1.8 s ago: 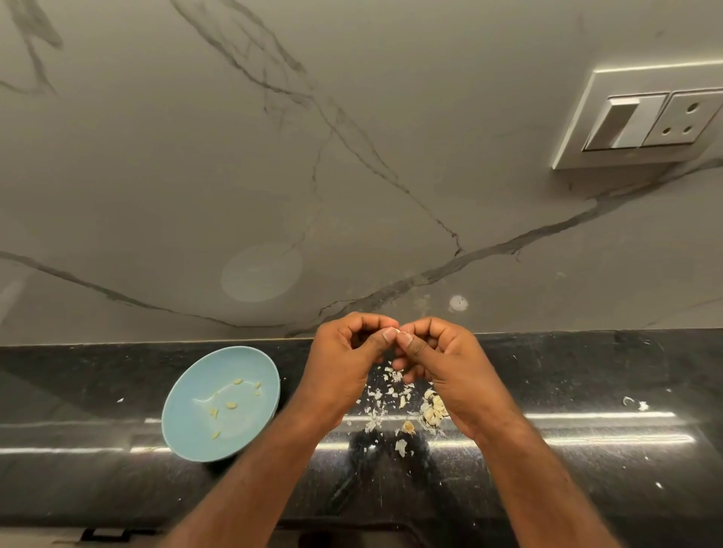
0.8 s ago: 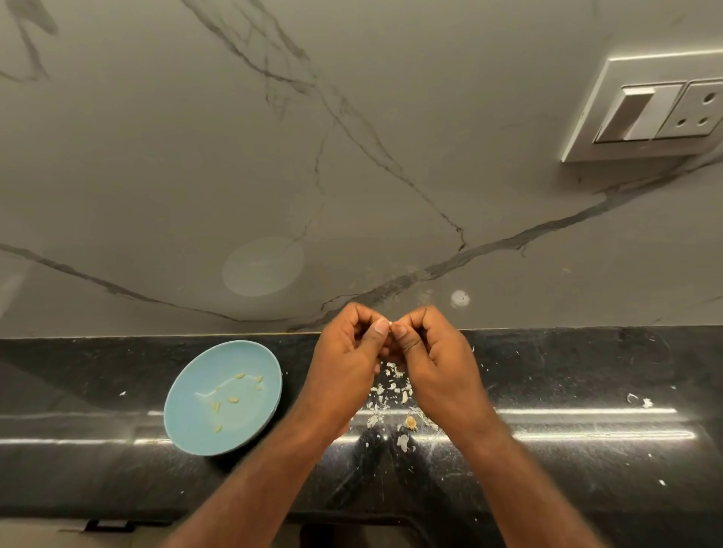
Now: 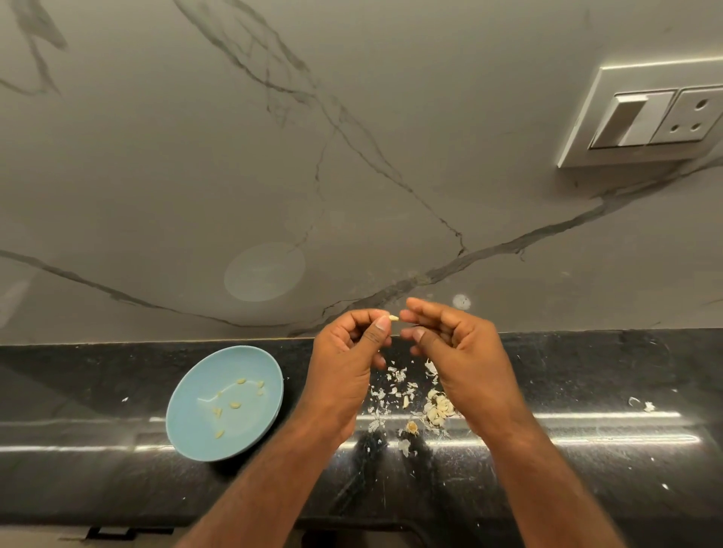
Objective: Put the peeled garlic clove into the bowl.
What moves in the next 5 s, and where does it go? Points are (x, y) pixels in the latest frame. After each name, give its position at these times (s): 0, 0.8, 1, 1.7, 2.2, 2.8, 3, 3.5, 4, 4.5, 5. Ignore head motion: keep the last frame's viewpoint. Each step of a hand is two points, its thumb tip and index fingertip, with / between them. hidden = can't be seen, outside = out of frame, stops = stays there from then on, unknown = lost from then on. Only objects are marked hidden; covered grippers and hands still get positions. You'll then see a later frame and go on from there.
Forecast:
small garlic clove: (392, 318) (398, 319) (394, 316) (396, 317) (403, 330) (390, 331) (391, 328) (395, 332) stops
left hand: (385, 321)/(391, 317) (396, 327)/(400, 324) (394, 323)/(397, 320) (394, 323)/(395, 318) (396, 330)/(400, 338) (381, 329)/(387, 339) (383, 326)/(387, 336) (389, 330)/(397, 335) (395, 328)/(400, 338) (394, 337)/(393, 343) (394, 326)/(395, 336)
right hand: (408, 331)/(404, 304) (402, 320)/(395, 328) (400, 326)/(396, 334) (412, 319)/(409, 316) (404, 333)/(400, 328) (395, 333)/(388, 325) (394, 331)/(388, 324) (398, 335)/(393, 326) (404, 333)/(403, 320) stops

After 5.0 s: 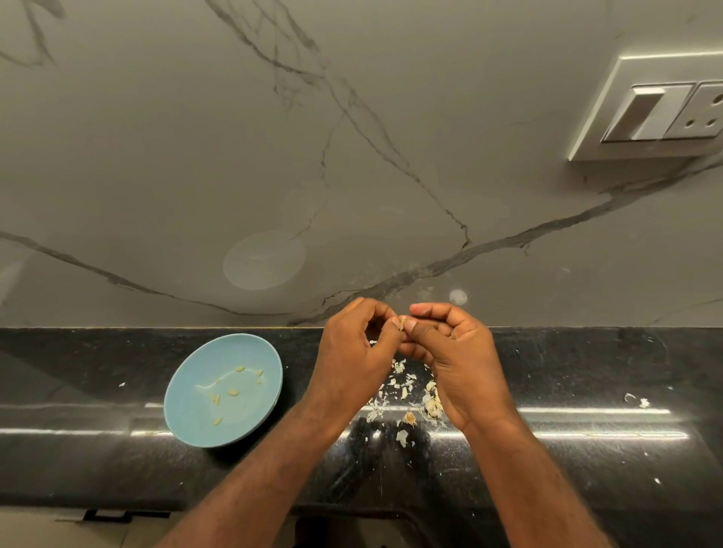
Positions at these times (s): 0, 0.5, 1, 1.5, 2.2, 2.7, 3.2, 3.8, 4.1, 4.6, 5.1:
left hand: (397, 317)/(397, 326) (405, 322)/(408, 316) (406, 323)/(407, 324) (399, 332)/(396, 336) (396, 325)/(397, 330) (397, 329)/(400, 328) (398, 330)/(400, 332) (399, 328)/(401, 331) (390, 327)/(392, 333) (379, 318)/(391, 319) (393, 324)/(397, 337)
right hand: (405, 323)/(410, 308) (410, 318)/(418, 304) (408, 319)/(415, 299) (405, 324)/(409, 307) (406, 323)/(410, 304) (408, 322)/(416, 307) (404, 326)/(405, 317) (402, 331)/(400, 317) (400, 333)/(400, 315) (403, 333)/(396, 324) (393, 334)/(401, 320)

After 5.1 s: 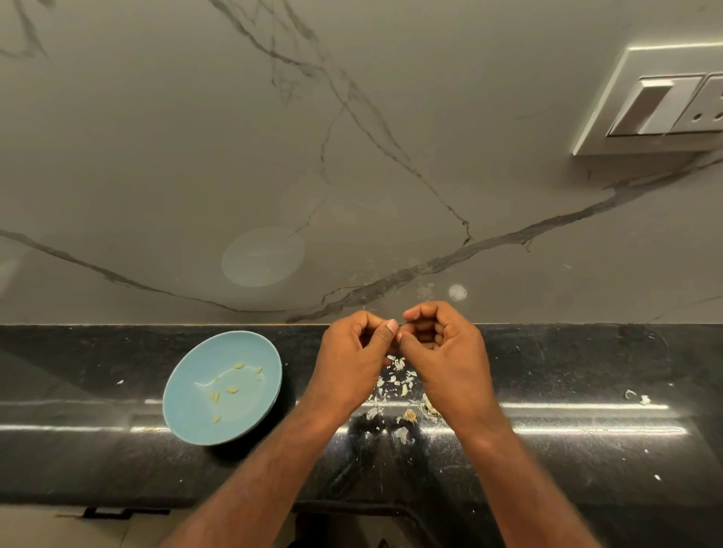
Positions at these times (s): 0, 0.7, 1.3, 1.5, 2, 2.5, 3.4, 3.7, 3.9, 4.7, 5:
small garlic clove: (399, 329) (385, 326) (390, 322) (394, 322) (395, 323) (389, 319) hidden hidden hidden (261, 380) (261, 380)
left hand: (394, 322)/(398, 335) (380, 315)/(391, 327) (382, 322)/(391, 322) (387, 324)/(397, 322) (389, 329)/(394, 323) (384, 319)/(391, 320) (314, 344)/(309, 345) (247, 352)/(247, 359) (233, 354)/(240, 359) (413, 416)/(401, 391) (406, 421)/(404, 418)
right hand: (393, 332)/(402, 318) (395, 330)/(401, 329) (388, 328)/(387, 329) (386, 329)/(390, 334) (386, 330)/(391, 338) (413, 317)/(402, 323) (385, 329)/(377, 328) (357, 357)/(357, 351) (362, 354)/(372, 356) (430, 382)/(422, 370) (421, 407)/(419, 410)

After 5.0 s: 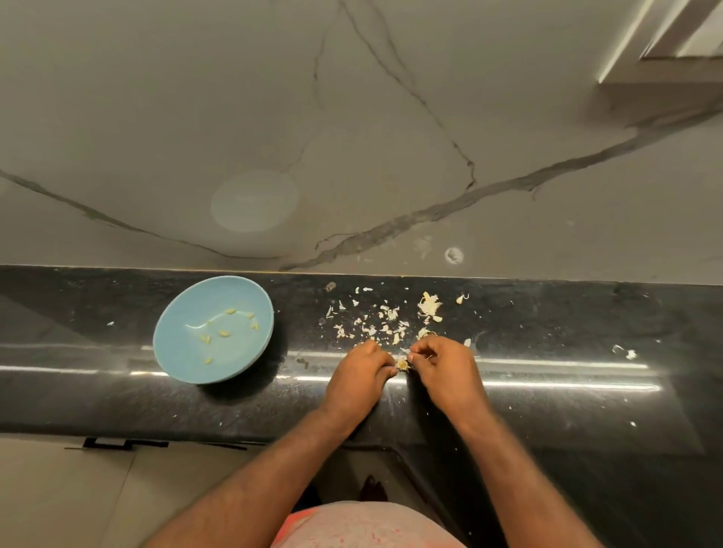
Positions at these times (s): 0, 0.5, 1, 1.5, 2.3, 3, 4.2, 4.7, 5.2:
small garlic clove: hidden hidden (387, 314) (382, 278) (367, 261) (372, 263) (367, 249) (365, 240) (369, 242)
left hand: (397, 367)/(394, 364) (359, 346)/(369, 340) (383, 315)/(390, 311) (378, 280)/(385, 276) (361, 260)/(358, 253) (366, 259)/(374, 262) (362, 251)/(365, 223) (356, 240)/(359, 226) (360, 243)/(366, 232)
right hand: (412, 354)/(410, 357) (398, 338)/(396, 347) (393, 316)/(381, 310) (379, 279)/(377, 281) (366, 262)/(368, 272) (404, 262)/(396, 277) (366, 246)/(369, 255) (365, 242)/(366, 244) (366, 244)/(365, 248)

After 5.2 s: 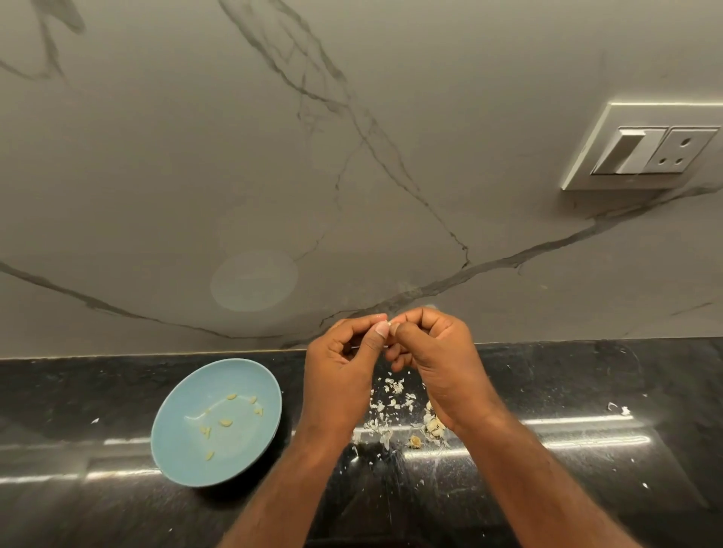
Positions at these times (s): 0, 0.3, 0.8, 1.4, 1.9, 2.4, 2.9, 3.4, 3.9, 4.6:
small garlic clove: (390, 325) (380, 330) (376, 328) (388, 320) (390, 322) (390, 316) (390, 315) (393, 316) (400, 312) (400, 320)
left hand: (381, 327)/(386, 316) (369, 324)/(381, 320) (370, 326)/(377, 322) (344, 326)/(367, 336) (383, 323)/(387, 318) (386, 317)/(389, 316) (385, 320)/(390, 317) (388, 313)/(396, 319) (373, 309)/(387, 310) (397, 317)/(397, 337)
right hand: (387, 327)/(386, 331) (391, 335)/(385, 335) (405, 322)/(401, 317) (391, 322)/(390, 322) (393, 325)/(389, 325) (392, 320)/(385, 327) (394, 322)/(391, 322) (394, 322)/(390, 311) (405, 319)/(400, 306) (403, 321)/(396, 319)

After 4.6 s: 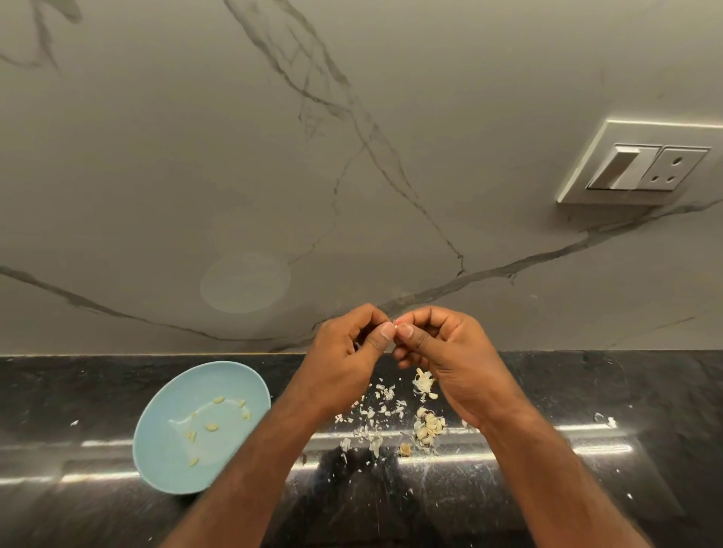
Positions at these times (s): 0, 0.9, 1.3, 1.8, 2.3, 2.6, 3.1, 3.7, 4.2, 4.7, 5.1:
small garlic clove: (395, 328) (387, 322) (386, 326) (387, 319) (379, 310) (390, 318) (388, 329) (385, 322) (388, 323) (382, 327) (382, 326)
left hand: (392, 325)/(392, 345) (380, 312)/(390, 335) (377, 315)/(384, 345) (377, 307)/(395, 335) (370, 308)/(383, 322) (386, 316)/(391, 325) (386, 320)/(385, 350) (382, 310)/(383, 338) (381, 320)/(386, 331) (378, 318)/(386, 335) (380, 319)/(382, 335)
right hand: (398, 329)/(391, 326) (391, 325)/(387, 322) (390, 327)/(386, 327) (396, 319)/(389, 323) (401, 314)/(405, 316) (392, 319)/(388, 319) (390, 328)/(389, 335) (388, 324)/(380, 320) (391, 323)/(379, 329) (384, 333)/(380, 330) (384, 328)/(377, 339)

